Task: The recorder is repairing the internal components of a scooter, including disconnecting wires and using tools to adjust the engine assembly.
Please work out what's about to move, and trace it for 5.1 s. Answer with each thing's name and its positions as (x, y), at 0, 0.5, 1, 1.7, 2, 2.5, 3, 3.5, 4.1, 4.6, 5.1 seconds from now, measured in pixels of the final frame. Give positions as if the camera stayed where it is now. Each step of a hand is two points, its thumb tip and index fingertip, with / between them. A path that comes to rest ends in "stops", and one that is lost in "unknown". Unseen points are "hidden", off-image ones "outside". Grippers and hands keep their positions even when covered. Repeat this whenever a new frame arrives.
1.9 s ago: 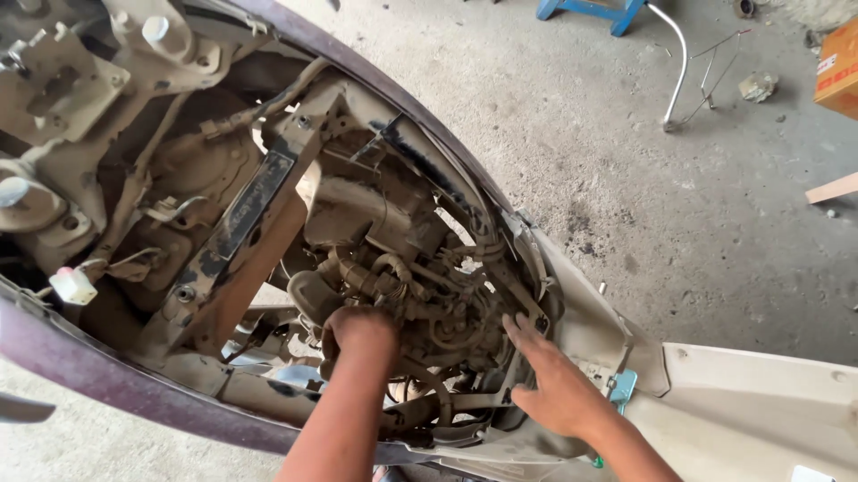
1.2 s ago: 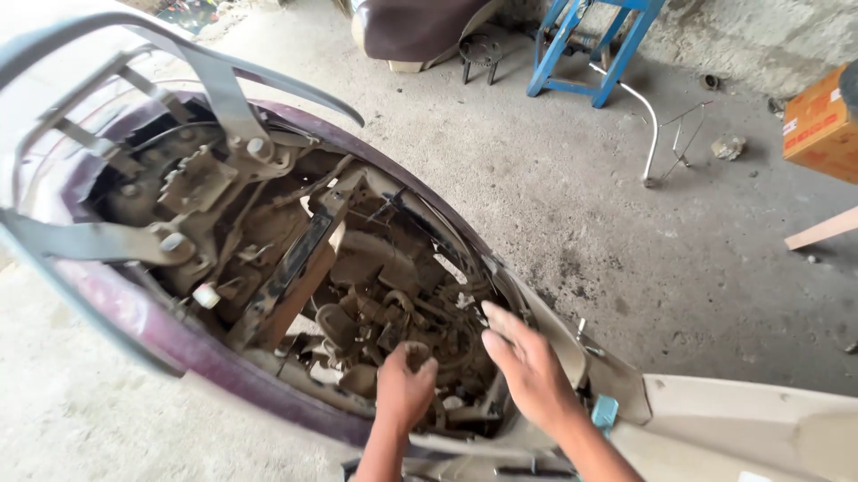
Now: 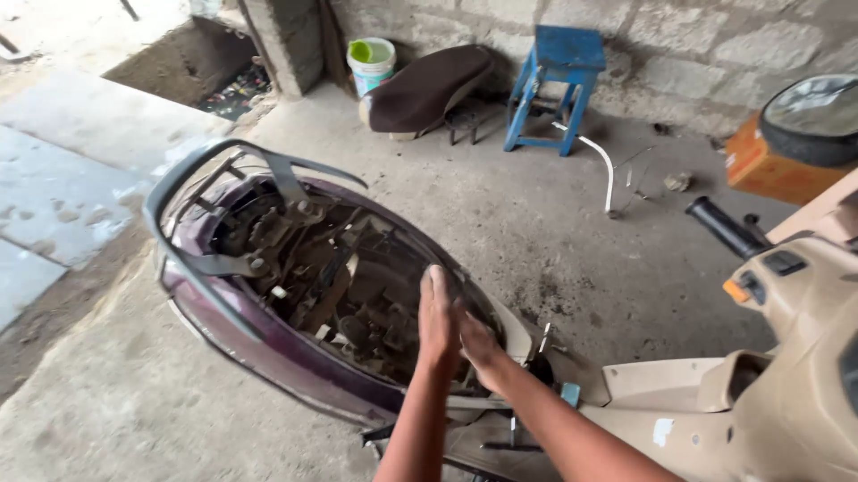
left hand: (436, 277)/(440, 277) (426, 279)/(450, 296) (420, 308)/(425, 316) (474, 302)/(463, 291) (433, 284)/(452, 298) (534, 284)/(521, 261) (497, 217)/(507, 226) (357, 230)/(374, 243) (351, 236)/(361, 211) (322, 214)/(387, 242) (358, 269)/(372, 294)
right hand: (462, 292)/(447, 292) (452, 326)/(439, 313) (515, 234)/(469, 245) (519, 257)/(457, 275) (500, 262)/(475, 239) (525, 256)/(486, 279) (510, 285)/(497, 268) (454, 194)/(428, 179) (420, 192)/(377, 208) (389, 258)/(410, 258) (387, 281)/(441, 238)

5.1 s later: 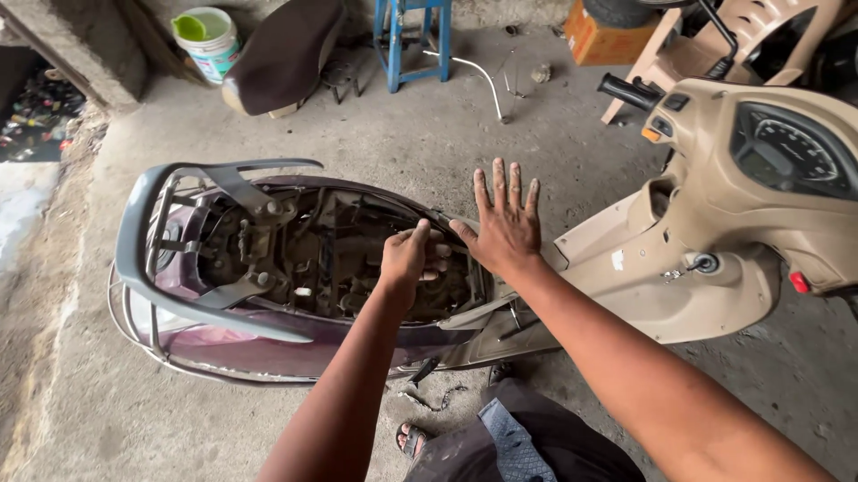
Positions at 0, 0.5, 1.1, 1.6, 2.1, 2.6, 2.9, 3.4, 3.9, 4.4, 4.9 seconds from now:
left hand: (424, 221)/(440, 237) (426, 188)/(453, 199) (459, 224)/(444, 200) (392, 277)/(383, 297) (398, 257)/(393, 269) (415, 253)/(413, 245) (438, 233)/(434, 234) (456, 191)/(482, 205) (433, 192)/(458, 205) (457, 183)/(433, 174) (405, 301)/(402, 303)
right hand: (453, 220)/(481, 166) (546, 182)/(483, 201) (480, 229)/(477, 196) (534, 242)/(541, 266) (499, 234)/(505, 251) (509, 237)/(508, 246) (496, 233)/(493, 243) (477, 171)/(435, 213) (464, 166)/(440, 191) (453, 146)/(427, 181) (508, 274)/(511, 270)

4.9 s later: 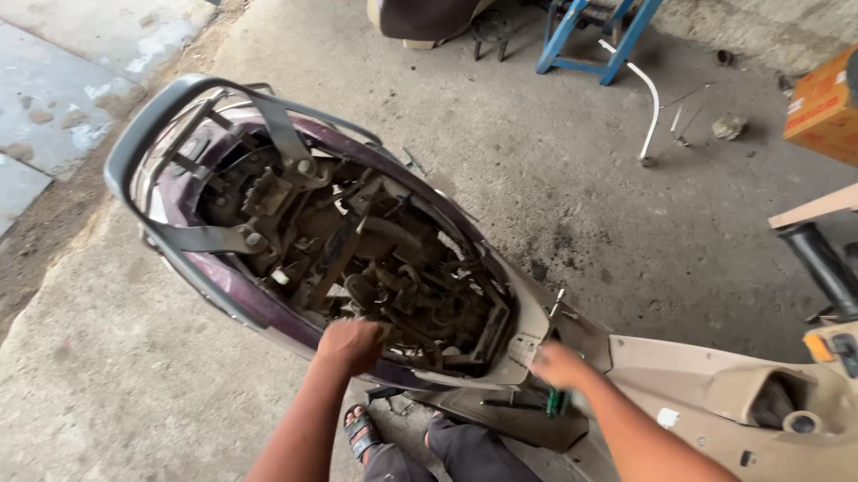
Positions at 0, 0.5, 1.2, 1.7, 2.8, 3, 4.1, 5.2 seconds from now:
T-handle socket wrench: (534, 353) (534, 353) (534, 353) (534, 353) (596, 432) (526, 378) (436, 328) hidden
left hand: (377, 348)/(375, 346) (254, 274)/(257, 270) (337, 334)/(336, 329) (415, 350)/(418, 346) (437, 353)/(435, 351) (434, 352)/(435, 348) (425, 338)/(428, 337) (405, 297)/(403, 261)
right hand: (524, 362)/(532, 357) (534, 448)/(532, 453) (480, 474)/(479, 476) (517, 422)/(528, 415) outside/(615, 469) (564, 445)/(586, 407) (464, 331)/(469, 335) (406, 284)/(411, 278)

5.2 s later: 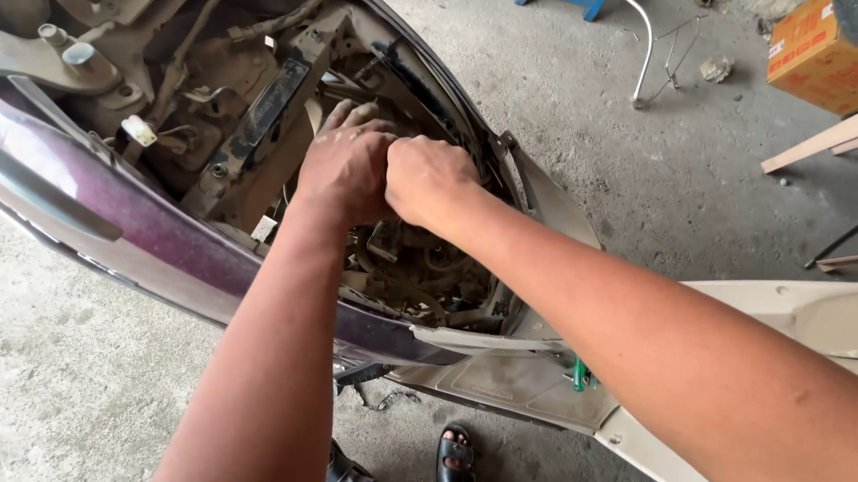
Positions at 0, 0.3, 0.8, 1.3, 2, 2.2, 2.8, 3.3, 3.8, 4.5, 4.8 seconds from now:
T-handle socket wrench: hidden hidden (394, 203) (399, 169) (396, 187) (405, 179) (471, 136) (447, 152) (416, 146) (465, 154) (469, 159)
left hand: (405, 205)/(401, 145) (393, 196)/(391, 153) (385, 202)/(371, 204) (366, 211)/(319, 153) (323, 168)/(335, 160) (273, 185)/(331, 182) (432, 208)/(436, 202) (462, 217)/(457, 207) (386, 150)/(395, 154) (461, 134)/(443, 118) (457, 75)/(462, 124)
right hand: (408, 180)/(413, 175) (407, 177)/(412, 180) (403, 196)/(396, 187) (381, 171)/(391, 151) (391, 204)/(424, 183) (411, 199)/(422, 176) (472, 163)/(489, 154) (457, 176)/(475, 165) (436, 159)/(437, 145) (475, 185)/(455, 164) (449, 172)/(454, 175)

